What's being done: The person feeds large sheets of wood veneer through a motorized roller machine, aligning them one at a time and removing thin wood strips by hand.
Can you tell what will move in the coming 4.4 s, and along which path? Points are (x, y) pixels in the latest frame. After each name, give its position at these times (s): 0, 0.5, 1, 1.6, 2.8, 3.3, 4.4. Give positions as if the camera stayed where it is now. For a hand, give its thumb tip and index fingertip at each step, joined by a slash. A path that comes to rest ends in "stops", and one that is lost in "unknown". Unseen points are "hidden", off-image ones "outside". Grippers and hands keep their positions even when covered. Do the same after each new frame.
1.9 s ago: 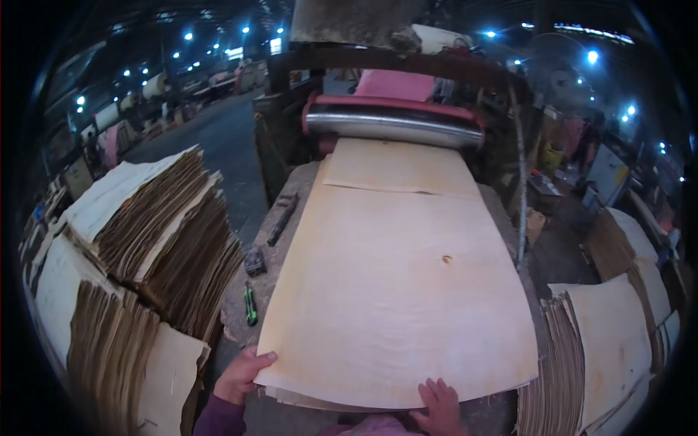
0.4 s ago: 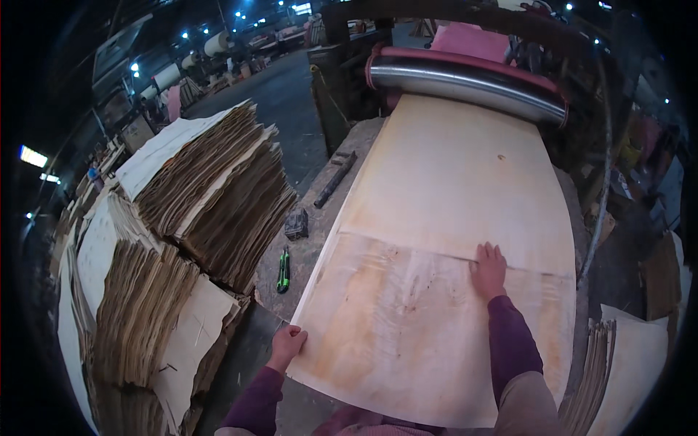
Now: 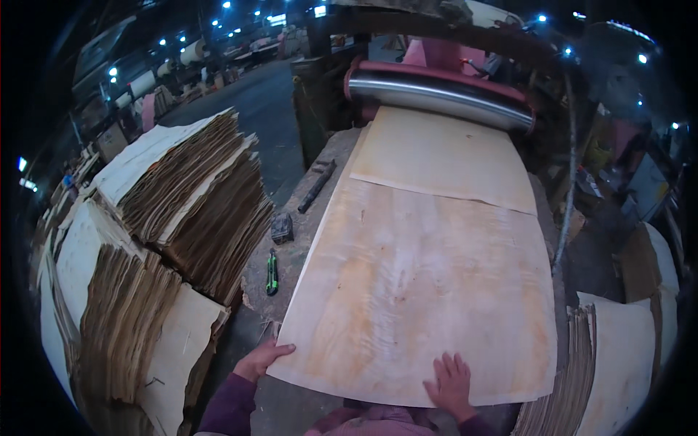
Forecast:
veneer sheet with orange streaks: (425, 245) (447, 271) (456, 222) (452, 171) (461, 129) hidden hidden
veneer sheet with a row of small knots: hidden hidden hidden (416, 320) (443, 254) (443, 209) (440, 136)
pale veneer sheet with dark knots: hidden hidden hidden hidden hidden (399, 367) (423, 247)
left hand: (291, 346)/(295, 345) (282, 345)/(288, 336) (273, 318)/(280, 314) (285, 350)/(285, 346) (268, 345)/(272, 335) (264, 295)/(274, 298) (292, 336)/(284, 336)
right hand: (429, 384)/(439, 361) (452, 404)/(457, 377) (447, 392)/(449, 361) (443, 277)/(445, 252) (450, 414)/(451, 385) (453, 353)/(456, 322) (428, 387)/(436, 370)

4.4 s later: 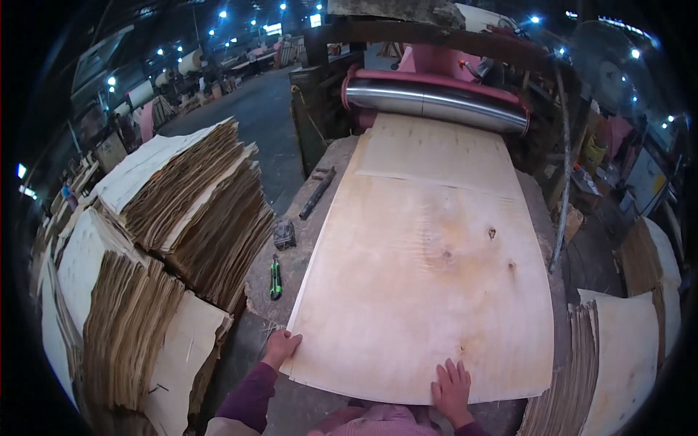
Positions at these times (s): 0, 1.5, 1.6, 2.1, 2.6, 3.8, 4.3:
pale veneer sheet with dark knots: (425, 249) (462, 176) (453, 172) (441, 147) (441, 147) hidden hidden
pale veneer sheet with dark knots: hidden (421, 331) (420, 321) (420, 254) (443, 259) (462, 221) (459, 229)
left hand: (298, 339)/(291, 340) (290, 333)/(293, 335) (295, 343)/(297, 346) (295, 331)/(291, 336) (281, 317)/(292, 307) (284, 354)/(291, 352) (290, 354)/(296, 351)
right hand: (434, 386)/(441, 369) (450, 295)/(452, 269) (456, 281)/(457, 256) (430, 352)/(439, 335) (459, 397)/(466, 370) (449, 404)/(451, 377) (447, 403)/(449, 377)

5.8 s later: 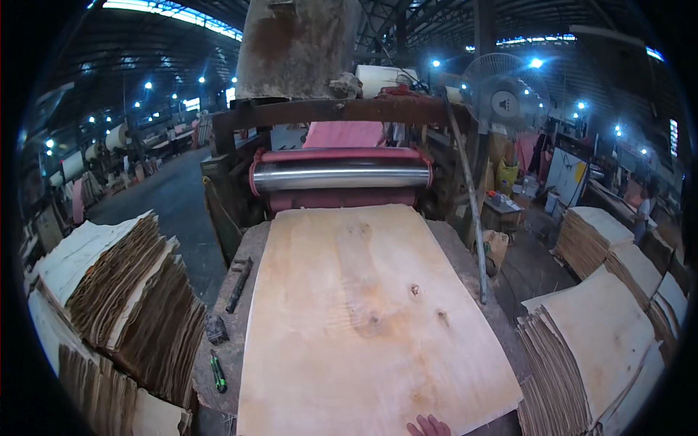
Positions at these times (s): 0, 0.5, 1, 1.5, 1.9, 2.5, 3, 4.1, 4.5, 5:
pale veneer sheet with dark knots: (362, 303) (365, 264) (367, 231) (340, 225) (340, 225) hidden hidden hidden hidden hidden
pale veneer sheet with dark knots: hidden (356, 414) (363, 365) (340, 330) (335, 344) (342, 325) (350, 270) (347, 215) (347, 215) hidden
pale veneer sheet with dark knots: hidden hidden hidden hidden hidden hidden (362, 415) (339, 332) (350, 316) (356, 286)
left hand: outside (239, 412)/(241, 411) (251, 435)/(242, 434) (255, 424)/(256, 434) (239, 421)/(244, 419) (230, 435)/(235, 434) (235, 413)/(239, 414) (230, 413)/(239, 406) (241, 430)/(243, 427) (231, 394)/(238, 394)
right hand: outside/(412, 425) (395, 387)/(388, 364) (375, 324)/(376, 306) (402, 433)/(401, 417) outside/(409, 424) outside (395, 374)/(385, 354) outside/(424, 420) outside/(421, 420) (415, 406)/(409, 382)

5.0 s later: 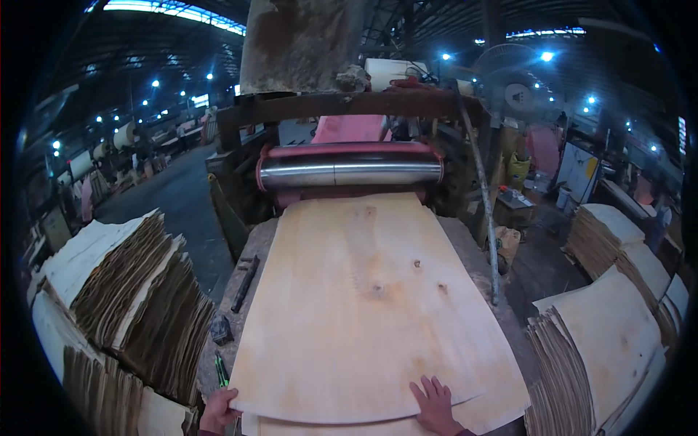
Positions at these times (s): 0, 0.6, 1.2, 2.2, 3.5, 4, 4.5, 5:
pale veneer sheet with dark knots: (360, 289) (351, 250) (359, 221) hidden hidden hidden hidden hidden
pale veneer sheet with dark knots: (382, 429) (364, 377) (375, 321) (374, 298) (385, 327) (392, 303) (376, 300) (367, 300)
left hand: (234, 394)/(240, 393) (265, 427)/(263, 430) outside outside outside outside outside outside
right hand: (419, 409)/(414, 385) (397, 337)/(398, 321) outside outside/(410, 432) (519, 380)/(520, 379) (500, 393)/(510, 382) (502, 392)/(515, 379) (509, 397)/(522, 382)

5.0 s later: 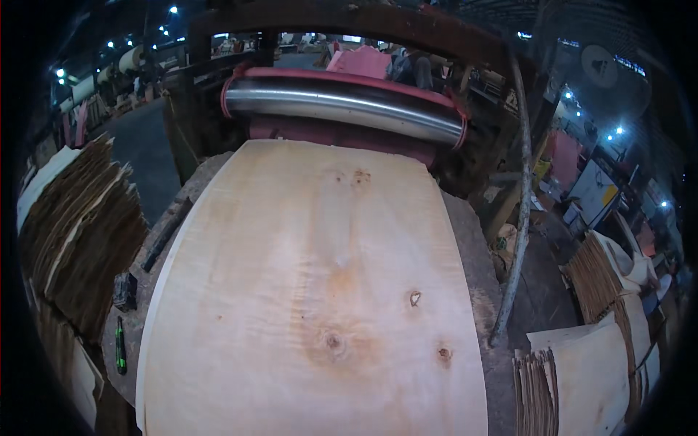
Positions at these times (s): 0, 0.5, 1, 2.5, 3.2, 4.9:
pale veneer sheet with dark knots: (322, 289) (344, 286) (357, 293) (340, 315) (321, 305) (282, 307)
left hand: outside outside outside outside (173, 433)/outside outside

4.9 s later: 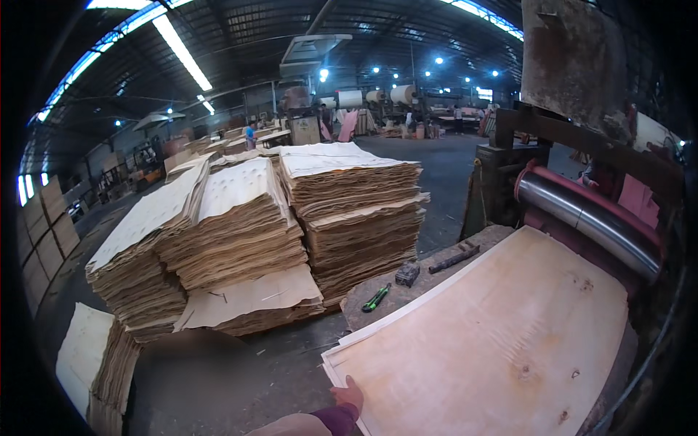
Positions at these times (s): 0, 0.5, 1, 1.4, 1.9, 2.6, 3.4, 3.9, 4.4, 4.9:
pale veneer sheet with dark knots: (507, 338) (510, 337) (514, 346) (533, 352) (527, 353) (530, 353) (531, 351) (525, 355) (512, 365) (508, 367)
left hand: (349, 377)/(332, 390) (349, 377)/(334, 391) (353, 376)/(337, 387) (339, 378)/(338, 366) (333, 375)/(332, 364) (340, 374)/(331, 379) (350, 373)/(338, 375) (344, 388)/(345, 373) (347, 383)/(338, 385) (340, 372)/(335, 389)

